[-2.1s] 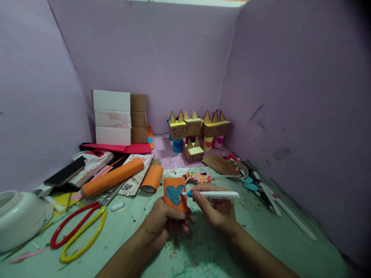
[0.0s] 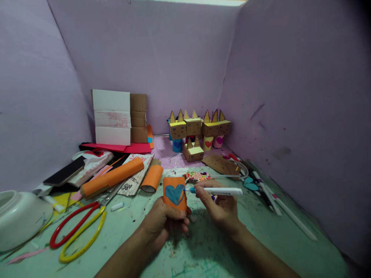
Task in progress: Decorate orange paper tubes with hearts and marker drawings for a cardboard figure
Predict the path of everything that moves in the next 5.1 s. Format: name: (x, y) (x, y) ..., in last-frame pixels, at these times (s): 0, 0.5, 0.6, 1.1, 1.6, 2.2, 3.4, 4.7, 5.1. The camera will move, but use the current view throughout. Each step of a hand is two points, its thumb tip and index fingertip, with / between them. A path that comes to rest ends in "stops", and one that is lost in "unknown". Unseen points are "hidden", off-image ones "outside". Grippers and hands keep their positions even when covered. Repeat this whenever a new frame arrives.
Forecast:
white marker with blue tip: (215, 191) (208, 199) (209, 198) (215, 191) (210, 197) (215, 190) (210, 196) stops
right hand: (198, 188)/(195, 191) (192, 198)/(188, 201) (193, 197)/(189, 200) (198, 187)/(195, 189) (193, 196)/(190, 199) (198, 187)/(195, 189) (194, 195)/(190, 199) stops

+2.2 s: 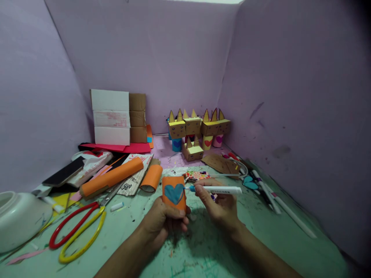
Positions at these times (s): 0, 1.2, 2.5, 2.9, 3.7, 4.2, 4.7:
white marker with blue tip: (214, 189) (209, 196) (209, 196) (208, 196) (212, 190) (213, 191) (219, 186)
right hand: (197, 186)/(194, 189) (193, 194)/(190, 199) (192, 194)/(190, 200) (191, 195)/(188, 201) (196, 188)/(193, 192) (197, 188)/(194, 193) (201, 184)/(197, 190)

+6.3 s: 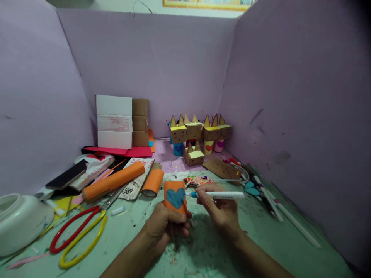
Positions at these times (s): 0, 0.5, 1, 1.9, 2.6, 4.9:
white marker with blue tip: (217, 195) (212, 197) (210, 198) (213, 196) (219, 187) hidden
right hand: (199, 191)/(196, 195) (195, 195)/(193, 201) (195, 196)/(193, 201) (196, 192)/(193, 194) (205, 182)/(200, 175) unknown

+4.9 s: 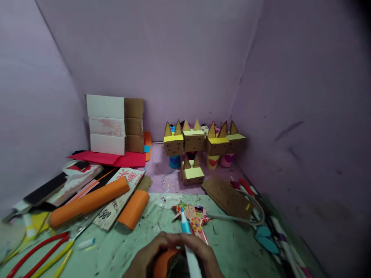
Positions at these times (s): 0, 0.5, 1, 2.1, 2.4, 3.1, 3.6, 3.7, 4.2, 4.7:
short orange tube with blue heart: hidden hidden (245, 226) (240, 239) (238, 244) outside outside outside outside outside
white marker with blue tip: hidden hidden (264, 226) (314, 261) (265, 238) outside outside outside outside outside

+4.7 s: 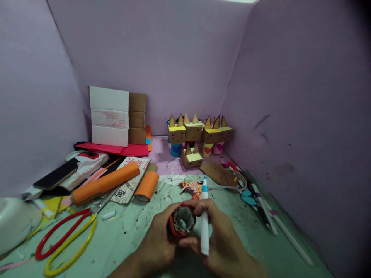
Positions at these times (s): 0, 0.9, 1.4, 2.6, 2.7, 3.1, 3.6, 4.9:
short orange tube with blue heart: (182, 222) (218, 163) (208, 164) (198, 174) (199, 174) (196, 178) (196, 178) (182, 183)
white marker with blue tip: (205, 217) (231, 154) (219, 152) (218, 167) (219, 167) (237, 163) (174, 202) (163, 210)
long orange tube: (106, 183) (106, 183) (106, 183) (106, 183) (106, 183) (104, 185) (111, 175) (123, 170)
left hand: (195, 242)/(195, 212) (152, 189)/(146, 185) (149, 189)/(146, 186) (152, 193)/(145, 179) (152, 192)/(145, 178) (99, 192)/(96, 174) (108, 187)/(112, 169) (120, 179)/(124, 164)
right hand: (182, 238)/(195, 217) (215, 158)/(225, 152) (204, 156)/(213, 152) (206, 172)/(211, 164) (206, 171)/(211, 164) (223, 160)/(229, 158) (181, 210)/(170, 202) (185, 188)/(180, 171)

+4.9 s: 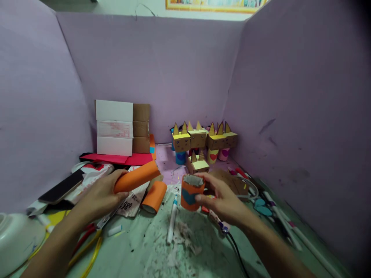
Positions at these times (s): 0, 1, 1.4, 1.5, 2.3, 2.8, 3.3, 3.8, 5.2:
short orange tube with blue heart: (192, 193) (199, 208) (200, 216) (200, 216) (194, 225) stops
long orange tube: (129, 181) (157, 186) (161, 198) (160, 199) (169, 201) (170, 195) (173, 193) (170, 198) (161, 206)
short plain orange tube: (154, 198) (154, 198) hidden hidden hidden (154, 203) (147, 208) (153, 220) (153, 226)
left hand: (127, 190)/(130, 175) (152, 200)/(156, 175) (154, 211)/(166, 189) (152, 212)/(164, 189) (148, 206)/(160, 187) (152, 207)/(148, 192) (144, 225)/(146, 202) (153, 234)/(149, 207) (162, 231)/(154, 215)
right hand: (195, 199)/(188, 181) (192, 221)/(189, 189) (192, 232)/(192, 186) (194, 232)/(194, 182) (189, 212)/(184, 191) (193, 210)/(192, 190) (195, 208)/(195, 190) (193, 213)/(191, 193) (191, 224)/(186, 199)

